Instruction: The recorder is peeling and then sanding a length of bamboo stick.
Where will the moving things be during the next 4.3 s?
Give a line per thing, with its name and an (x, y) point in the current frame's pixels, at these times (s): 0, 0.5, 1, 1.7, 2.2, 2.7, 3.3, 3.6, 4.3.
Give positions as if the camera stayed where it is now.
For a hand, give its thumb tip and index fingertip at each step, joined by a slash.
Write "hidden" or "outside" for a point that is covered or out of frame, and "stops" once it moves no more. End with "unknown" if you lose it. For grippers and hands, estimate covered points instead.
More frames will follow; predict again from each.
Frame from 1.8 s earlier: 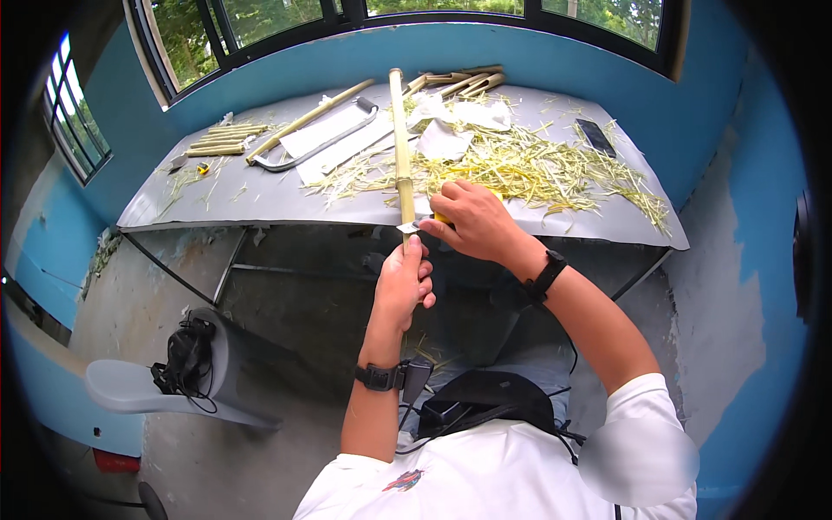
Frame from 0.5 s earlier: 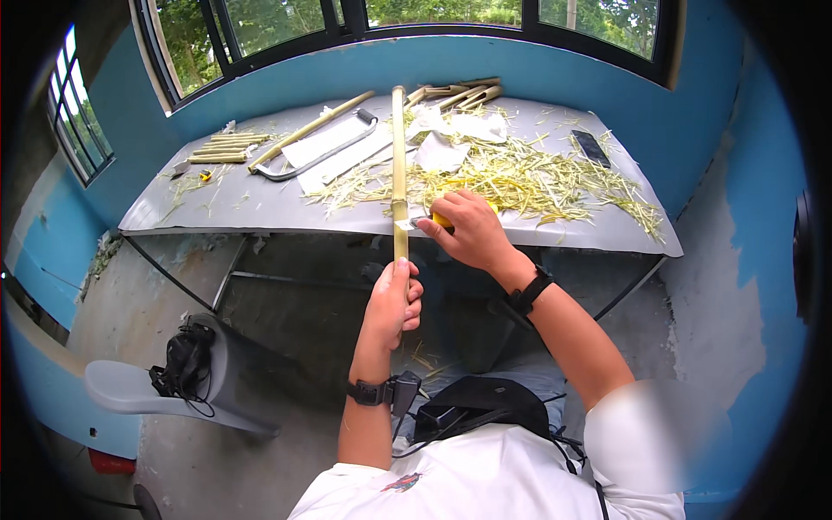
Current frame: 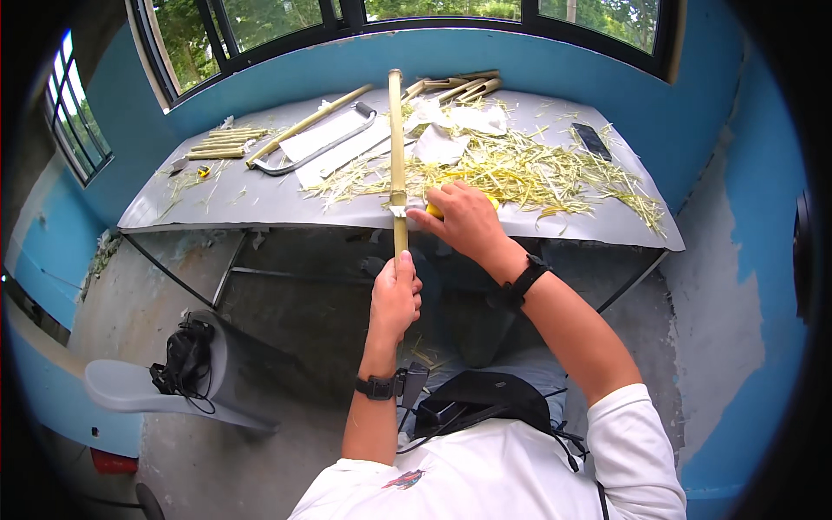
long bamboo stick: (398, 190) (393, 209) (394, 185) (392, 182) (394, 207) (386, 186) (389, 200) (379, 213) (397, 197)
yellow utility knife: (438, 209) (444, 198) (437, 208) (433, 207) (448, 191) (433, 209) (432, 206) (435, 195) (446, 187)
left hand: (404, 256)/(413, 280) (384, 276)/(400, 296) (396, 247)/(410, 265) (393, 247)/(406, 266) (392, 276)/(406, 296) (387, 248)/(403, 272) (389, 263)/(403, 289) (380, 279)/(397, 296) (407, 263)/(407, 263)
right hand: (413, 217)/(440, 211) (417, 203)/(441, 198) (411, 216)/(424, 209) (414, 217)/(435, 211) (422, 198)/(443, 193) (412, 217)/(422, 206) (409, 214)/(428, 204) (414, 199)/(434, 193) (427, 183)/(444, 193)

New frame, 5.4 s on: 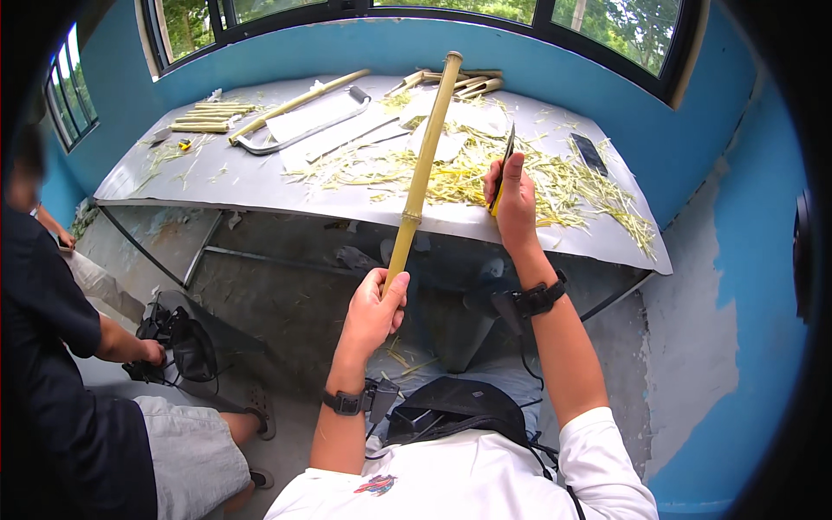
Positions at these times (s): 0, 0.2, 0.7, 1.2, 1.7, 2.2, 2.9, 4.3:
long bamboo stick: (416, 201) (418, 203) (417, 205) (407, 231) (393, 244) (391, 254) (388, 272) (382, 284)
yellow utility knife: (501, 178) (503, 179) (504, 174) (469, 190) (451, 205) (444, 212) (442, 211) (459, 184)
left hand: (404, 276)/(401, 288) (411, 281)/(403, 289) (408, 282)/(399, 295) (394, 313)/(385, 319) (376, 286)/(396, 305) (391, 310)/(386, 327) (384, 329)/(384, 347) (374, 344)/(372, 354)
right hand: (521, 156)/(494, 189) (521, 157)/(494, 189) (519, 159)/(494, 189) (451, 186)/(470, 195) (433, 209)/(459, 210) (423, 220)/(450, 216) (418, 216)/(446, 216) (437, 182)/(463, 192)

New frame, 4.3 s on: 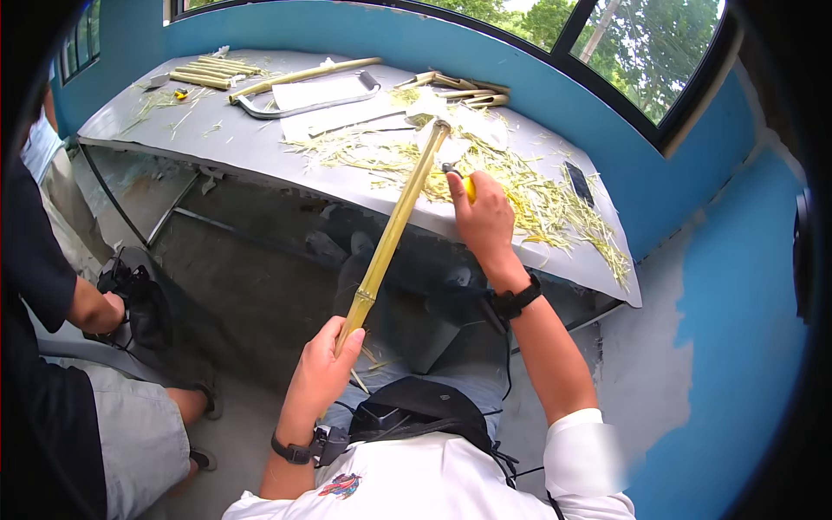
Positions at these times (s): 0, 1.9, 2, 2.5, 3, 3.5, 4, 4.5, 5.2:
long bamboo stick: (376, 273) (372, 262) (372, 265) (374, 252) (374, 259) (366, 268) (367, 272) (386, 241) (367, 267)
yellow utility knife: (468, 187) (449, 195) (456, 192) (448, 215) (447, 203) (471, 190) (454, 203) (440, 217) (466, 189)
left hand: (361, 334)/(355, 344) (356, 312)/(344, 332) (354, 317)/(342, 337) (353, 296)/(352, 327) (355, 305)/(345, 332) (347, 323)/(342, 334) (339, 306)/(346, 329) (366, 276)/(365, 302) (344, 304)/(351, 333)
right hand: (448, 181)/(469, 196) (426, 191)/(454, 204) (432, 187)/(459, 202) (423, 218)/(448, 218) (426, 203)/(455, 210) (451, 181)/(470, 196) (431, 200)/(454, 209) (415, 221)/(443, 221) (446, 188)/(467, 196)

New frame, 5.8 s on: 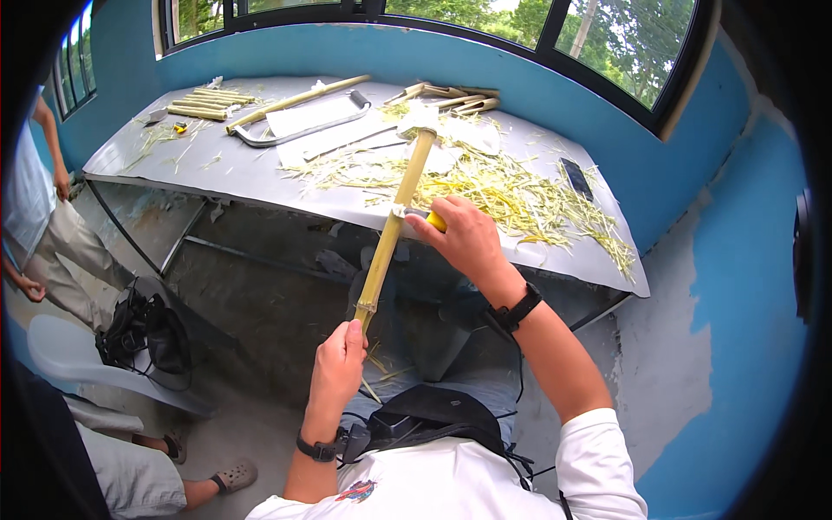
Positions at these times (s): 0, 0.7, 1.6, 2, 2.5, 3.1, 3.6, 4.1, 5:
long bamboo stick: (373, 286) (365, 298) (379, 299) (383, 298) (386, 298) (395, 294) (390, 285) (343, 122) outside
yellow utility knife: (437, 221) (499, 176) (526, 172) (491, 204) (505, 200) (512, 206) (521, 210) (511, 147) hidden
sheet of sandpaper: (437, 159) (437, 159) (437, 159) (437, 159) (437, 159) (437, 159) (437, 159) (437, 159) (456, 118)
left hand: (354, 324)/(360, 350) (335, 348)/(339, 374) (348, 352)/(340, 361) (356, 353)/(343, 357) (359, 356)/(339, 354) (355, 350)/(330, 346) (343, 335)/(326, 333) (330, 192)/(338, 209) (398, 16)/(406, 39)
right hand: (412, 221)/(442, 224) (475, 163)/(498, 184) (499, 171)/(513, 173) (464, 198)/(468, 207) (485, 195)/(491, 201) (494, 192)/(494, 205) (503, 184)/(502, 194) (506, 139)/(512, 138) (456, 102)/(459, 97)

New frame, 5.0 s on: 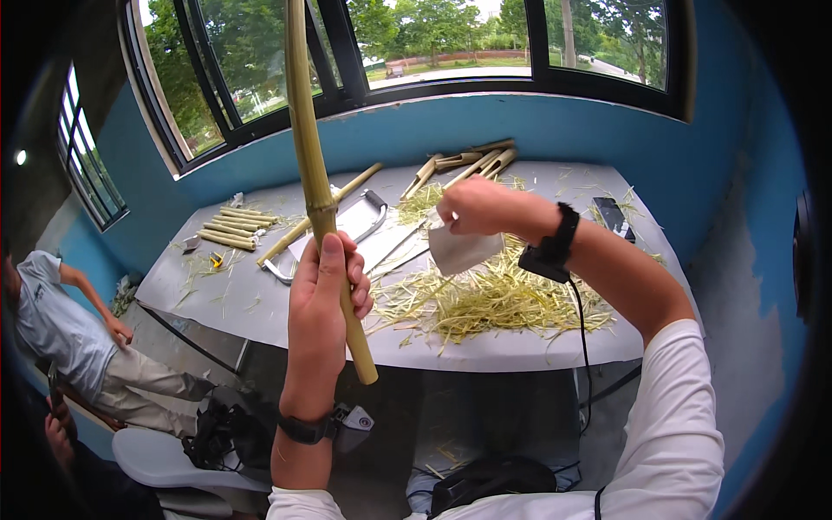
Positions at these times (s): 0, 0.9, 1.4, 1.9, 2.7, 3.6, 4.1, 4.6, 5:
long bamboo stick: (318, 198) (551, 110) (577, 125) (583, 121) (541, 114) (520, 111) (511, 112) (516, 123) (524, 128)
sheet of sandpaper: (463, 247) (572, 83) (587, 104) (600, 107) (564, 68) (534, 54) (511, 107) (519, 77) (524, 95)
left hand: (332, 237)/(356, 250) (523, 132)/(520, 167) (544, 168)/(542, 190) (549, 150)/(542, 196) (522, 136)/(519, 185) (507, 134)/(514, 180) (509, 177)/(522, 189) (526, 190)/(524, 206) (531, 192)/(528, 197)
right hand: (458, 227)/(460, 219) (617, 64)/(591, 61) (617, 69)/(599, 71) (637, 72)/(589, 69) (582, 23)/(554, 49) (541, 4)/(526, 33) (515, 54)/(506, 92) (518, 24)/(511, 58) (520, 48)/(520, 81)

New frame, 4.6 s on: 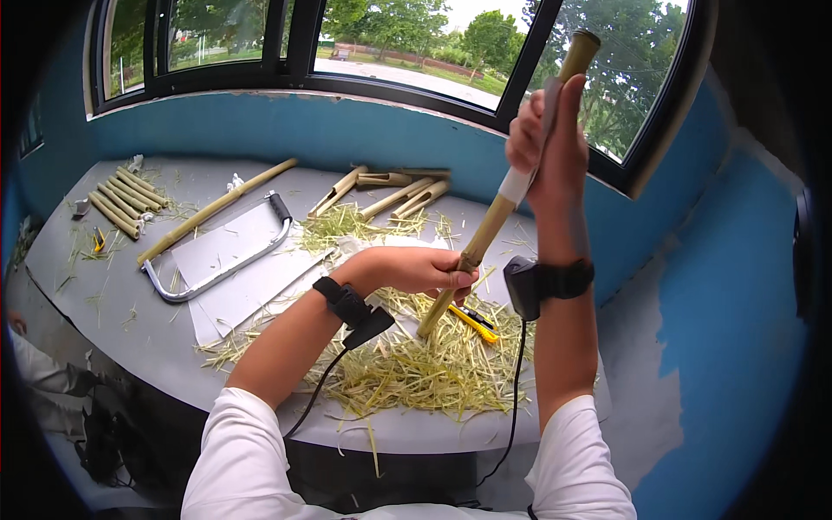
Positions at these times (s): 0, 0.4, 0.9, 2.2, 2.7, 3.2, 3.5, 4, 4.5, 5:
long bamboo stick: (506, 201) (506, 204) (508, 207) (530, 203) (519, 202) (516, 181) (534, 186) (525, 178) (514, 174) (546, 196)
sheet of sandpaper: (533, 143) (522, 162) (508, 200) (538, 193) (555, 138) (510, 217) (574, 134) (553, 126) (498, 220) (591, 115)
left hand: (480, 279)/(468, 292) (480, 275)/(473, 276) (488, 273)/(480, 278) (482, 289)/(477, 295) (480, 288)/(473, 291) (478, 290)/(473, 297) (474, 297)/(475, 297) (472, 295)/(473, 298) (476, 288)/(474, 294) (479, 309)/(481, 309)
right hand: (584, 85)/(541, 118) (562, 111)/(530, 147) (546, 140)/(519, 187) (555, 113)/(545, 170) (566, 63)/(561, 110) (505, 139)/(512, 188) (578, 46)/(576, 100) (608, 72)/(538, 87) (537, 183)/(493, 198) (642, 57)/(588, 66)

